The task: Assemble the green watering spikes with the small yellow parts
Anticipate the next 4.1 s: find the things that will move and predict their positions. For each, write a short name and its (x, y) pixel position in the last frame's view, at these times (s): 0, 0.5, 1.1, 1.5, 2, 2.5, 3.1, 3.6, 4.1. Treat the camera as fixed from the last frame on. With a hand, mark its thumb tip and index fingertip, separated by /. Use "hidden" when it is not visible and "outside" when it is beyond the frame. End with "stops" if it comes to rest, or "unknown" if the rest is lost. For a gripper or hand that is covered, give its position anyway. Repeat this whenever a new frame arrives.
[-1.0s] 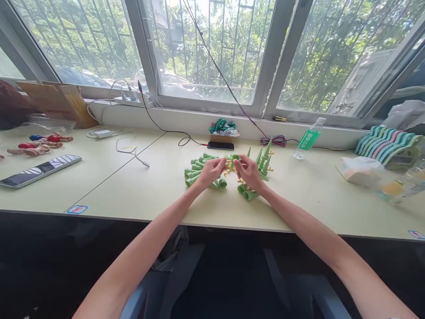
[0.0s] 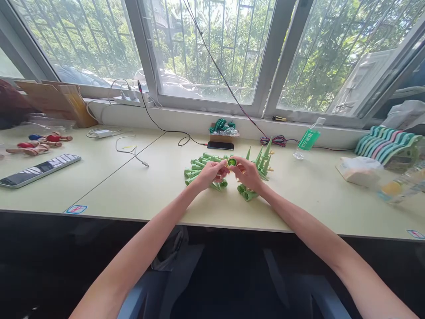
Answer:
green watering spike: (232, 163) (232, 164) (232, 165) (232, 165) (232, 164) (231, 163) (232, 164) (232, 163) (234, 172)

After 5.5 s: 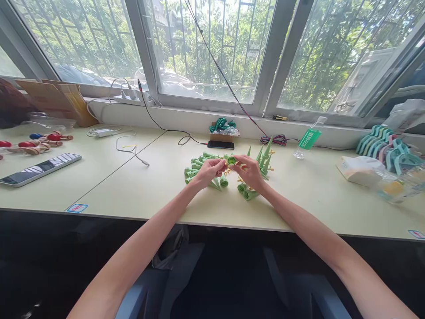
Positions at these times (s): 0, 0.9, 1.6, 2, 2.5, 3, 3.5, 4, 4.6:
green watering spike: (231, 161) (235, 173) (236, 172) (236, 172) (235, 172) (235, 172) (235, 173) (235, 173) (237, 170)
left hand: (228, 161)/(227, 169) (230, 167)/(227, 173) (230, 168)/(227, 174) (230, 167)/(227, 174) (233, 166)/(227, 175) (232, 166)/(227, 174) (230, 166)/(226, 175) (232, 165)/(226, 175) (236, 171)/(233, 170)
right hand: (230, 165)/(229, 159) (232, 161)/(237, 172) (232, 161)/(235, 172) (233, 160)/(236, 172) (233, 162)/(235, 171) (233, 162)/(236, 171) (234, 161)/(235, 173) (232, 162)/(236, 171) (233, 160)/(231, 157)

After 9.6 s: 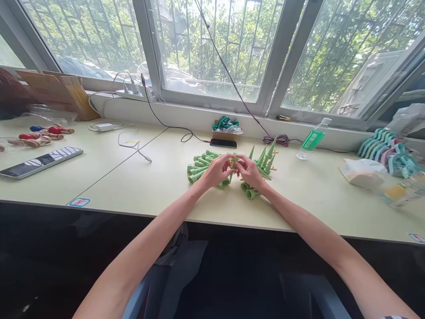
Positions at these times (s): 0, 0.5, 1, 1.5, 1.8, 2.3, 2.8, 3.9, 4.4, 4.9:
green watering spike: (232, 167) (234, 170) (232, 170) (233, 168) (233, 170) (231, 176) stops
left hand: (235, 169)/(236, 161) (235, 170)/(235, 156) (235, 168)/(236, 155) (233, 163)/(229, 163) (235, 163)/(228, 164) stops
right hand: (234, 162)/(232, 158) (237, 159)/(232, 157) (238, 158)/(234, 155) (241, 156)/(242, 162) (239, 157)/(248, 168) (239, 158)/(250, 169) (237, 162)/(243, 167) (237, 163)/(245, 169) (235, 167)/(238, 167) (232, 165)/(239, 168)

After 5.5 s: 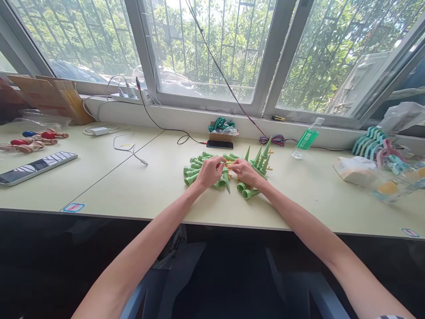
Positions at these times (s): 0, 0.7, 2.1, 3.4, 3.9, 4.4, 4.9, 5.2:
right hand: (232, 169)/(226, 170) (233, 171)/(230, 173) (235, 162)/(230, 163) (234, 161)/(231, 160) (233, 161)/(230, 162) (232, 162)/(230, 162) (232, 162)/(229, 163) (234, 160)/(231, 160)

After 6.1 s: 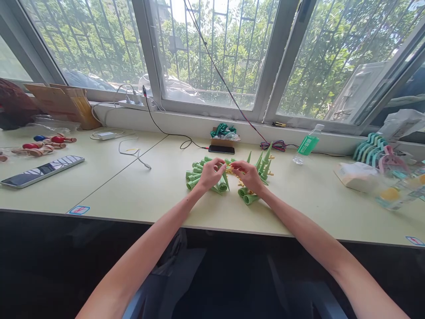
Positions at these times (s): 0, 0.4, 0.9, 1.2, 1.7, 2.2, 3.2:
left hand: (227, 164)/(226, 165) (227, 165)/(227, 166) (229, 172)/(230, 166) stops

